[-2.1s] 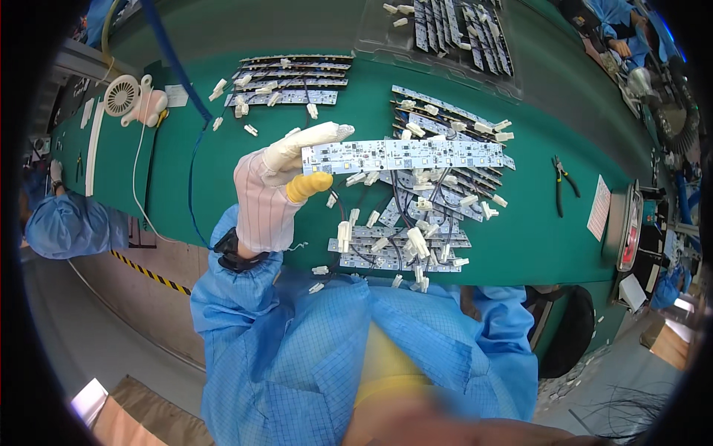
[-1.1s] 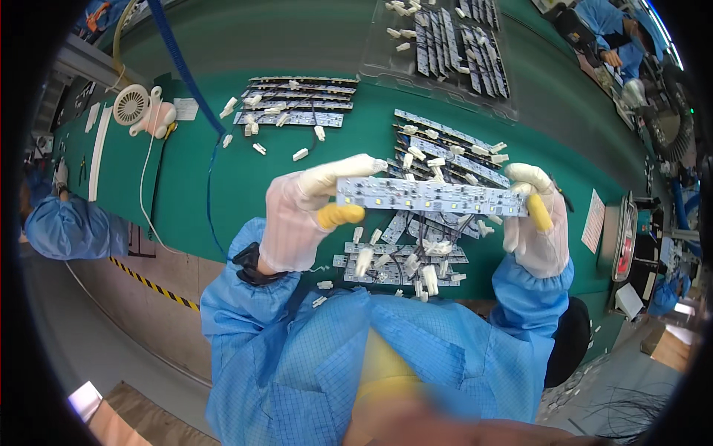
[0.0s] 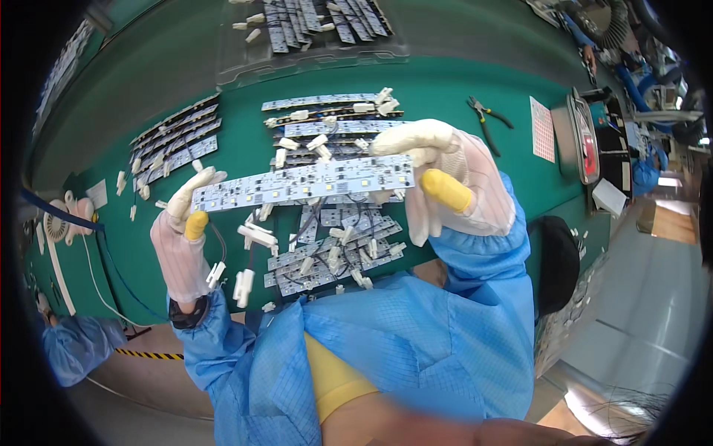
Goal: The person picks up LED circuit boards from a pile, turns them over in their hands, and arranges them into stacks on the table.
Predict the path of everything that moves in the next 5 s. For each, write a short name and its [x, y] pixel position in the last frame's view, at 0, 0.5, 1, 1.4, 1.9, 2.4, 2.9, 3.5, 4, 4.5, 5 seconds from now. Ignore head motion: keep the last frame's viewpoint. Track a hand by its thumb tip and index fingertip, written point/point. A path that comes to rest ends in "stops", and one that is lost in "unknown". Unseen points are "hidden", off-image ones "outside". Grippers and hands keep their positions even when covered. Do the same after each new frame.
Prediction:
long LED circuit board: [303, 183] [295, 184] [290, 176] [289, 181] [288, 180] [284, 172] [301, 159] [285, 161] [180, 112] [156, 143] hidden
stack of LED circuit boards: [176, 140] [176, 140] [176, 140] [176, 140] [176, 140] [176, 140] [176, 140] [176, 140] [176, 140] [168, 170] [139, 51]
left hand: [207, 207]/[204, 170] [222, 236]/[202, 180] [213, 197]/[195, 161] [213, 231]/[204, 176] [204, 183]/[194, 154] [207, 213]/[194, 167] [203, 199]/[208, 170] [192, 196]/[206, 162] [132, 124]/[137, 115] [182, 202]/[144, 156] [134, 42]/[111, 45]
right hand: [427, 175]/[383, 145] [430, 148]/[394, 120] [415, 149]/[390, 124] [412, 129]/[388, 113] [406, 179]/[370, 143] [414, 136]/[385, 117] [415, 119]/[389, 119] [404, 142]/[379, 128] [392, 147]/[366, 120] [394, 144]/[373, 132] [405, 142]/[388, 128]

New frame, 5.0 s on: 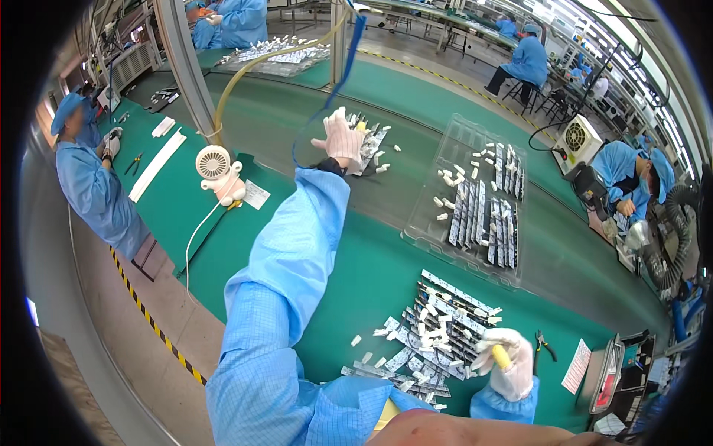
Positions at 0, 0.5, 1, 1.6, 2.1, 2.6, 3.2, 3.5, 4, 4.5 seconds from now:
stack of LED circuit boards: [363, 145] [360, 169] stops
long LED circuit board: [459, 293] [459, 293] [439, 328] [443, 343] [443, 345] [432, 342] [429, 336] [434, 336] [434, 329] [437, 330]
left hand: [360, 129]/[345, 110] [388, 314]/[403, 293] [384, 288]/[417, 290] [401, 354]/[401, 314] [389, 356]/[394, 318] [377, 332]/[379, 299] [372, 317]/[369, 281] [385, 337]/[383, 297] [382, 313]/[379, 278] [387, 327]/[389, 291]
right hand: [495, 346]/[489, 334] [494, 309]/[495, 304] [495, 347]/[508, 339] [511, 342]/[503, 333] [516, 350]/[509, 334] [512, 365]/[498, 339] [507, 361]/[491, 336] [512, 350]/[501, 328] [502, 357]/[497, 334] [506, 344]/[500, 326]

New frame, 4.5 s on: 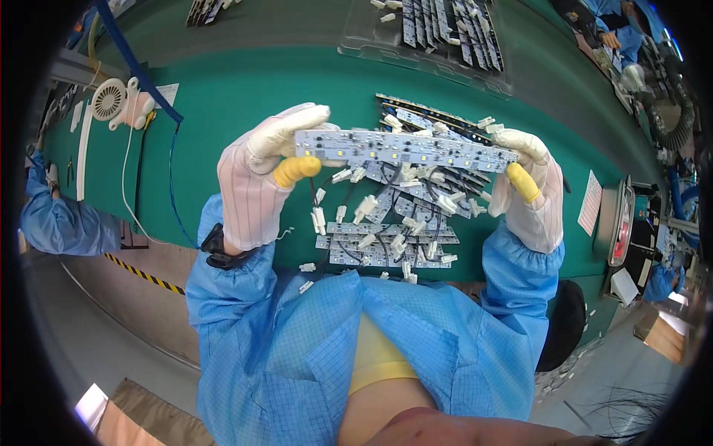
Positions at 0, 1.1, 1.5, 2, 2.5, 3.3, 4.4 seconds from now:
long LED circuit board: [408, 149] [414, 136] [408, 127] [408, 129] [257, 96] [271, 89] [271, 89]
LED circuit board with white connectors: hidden hidden hidden hidden [445, 138] [413, 131] [400, 148]
left hand: [324, 161]/[317, 110] [321, 141]/[331, 120] [301, 112]/[321, 84] [309, 105]/[327, 93] [205, 96]/[217, 79] [375, 125]/[374, 91] [347, 133]/[349, 106]
right hand: [515, 161]/[499, 135] [531, 144]/[491, 135] [526, 152]/[491, 137] [524, 141]/[486, 128] [501, 122]/[501, 108] [506, 129]/[500, 102] [491, 155]/[490, 133]

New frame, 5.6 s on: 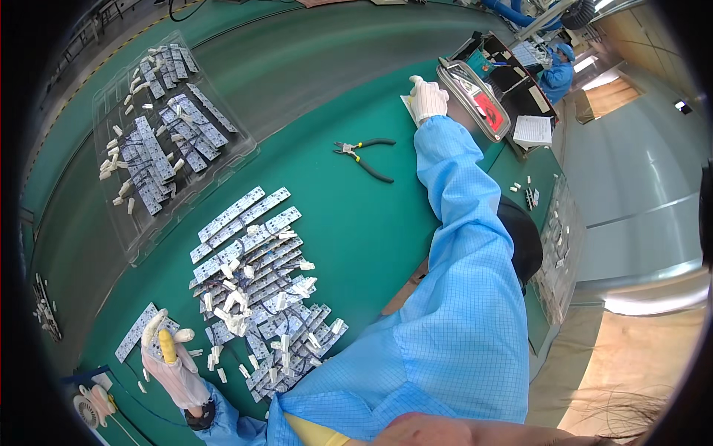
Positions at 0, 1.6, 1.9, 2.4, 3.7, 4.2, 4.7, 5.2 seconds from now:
short LED circuit board piece: [165, 331] [168, 332] [176, 325] [226, 333] [236, 324] [567, 180] hidden hidden
left hand: [156, 327]/[156, 311] [162, 326]/[163, 310] [182, 351]/[167, 297] [234, 347]/[214, 297] [235, 339]/[197, 272] [208, 359]/[195, 319] [197, 379]/[176, 308] [194, 337]/[207, 302]
right hand: [408, 97]/[412, 80] [429, 97]/[431, 82] [386, 106]/[385, 87] [239, 314]/[192, 312] [247, 310]/[218, 274] [570, 175]/[568, 172] [541, 137]/[540, 130] [252, 180]/[243, 172]

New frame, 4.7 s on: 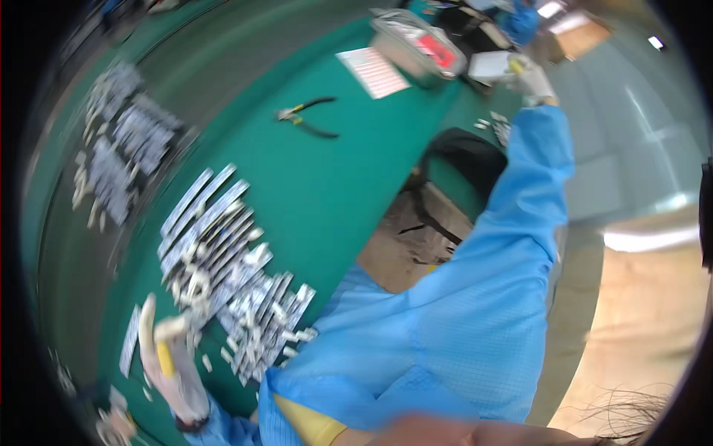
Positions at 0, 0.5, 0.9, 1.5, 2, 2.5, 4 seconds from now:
LED circuit board with white connectors: [186, 202] [186, 197] [158, 276] [170, 291] [175, 289] [182, 286] [177, 271]
left hand: [166, 360]/[150, 299] [163, 322]/[175, 288] [140, 315]/[152, 276] [181, 334]/[153, 302] [175, 329]/[150, 302] [158, 325]/[145, 294] [165, 323]/[141, 297]
right hand: [508, 71]/[506, 65] [206, 163]/[197, 158] [180, 253]/[159, 219] [194, 245]/[187, 222] [199, 249]/[185, 229] [188, 263]/[183, 244] unknown

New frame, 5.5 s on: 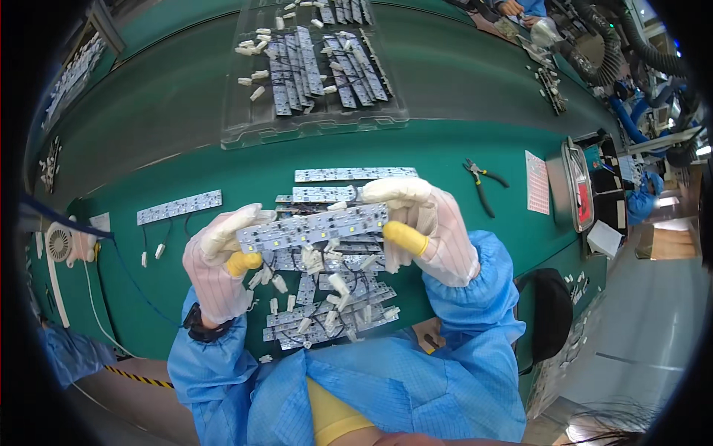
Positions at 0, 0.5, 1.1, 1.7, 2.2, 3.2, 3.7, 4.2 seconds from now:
LED circuit board with white connectors: [313, 227] [315, 231] [312, 229] [307, 220] [175, 196] stops
long LED circuit board: [345, 194] [345, 194] [345, 194] [345, 194] [345, 194] [341, 216] [327, 220] [318, 224]
left hand: [261, 250]/[252, 207] [270, 257]/[260, 211] [267, 272]/[265, 220] [247, 228]/[261, 196] [151, 201]/[147, 185] [264, 273]/[250, 221] [243, 256]/[235, 209] [224, 233]/[235, 193]
right hand: [386, 229]/[364, 194] [392, 228]/[376, 190] [387, 211]/[363, 188] [383, 212]/[360, 201] [377, 182]/[372, 161] [423, 191]/[404, 163] [429, 212]/[404, 176] [424, 238]/[390, 199]

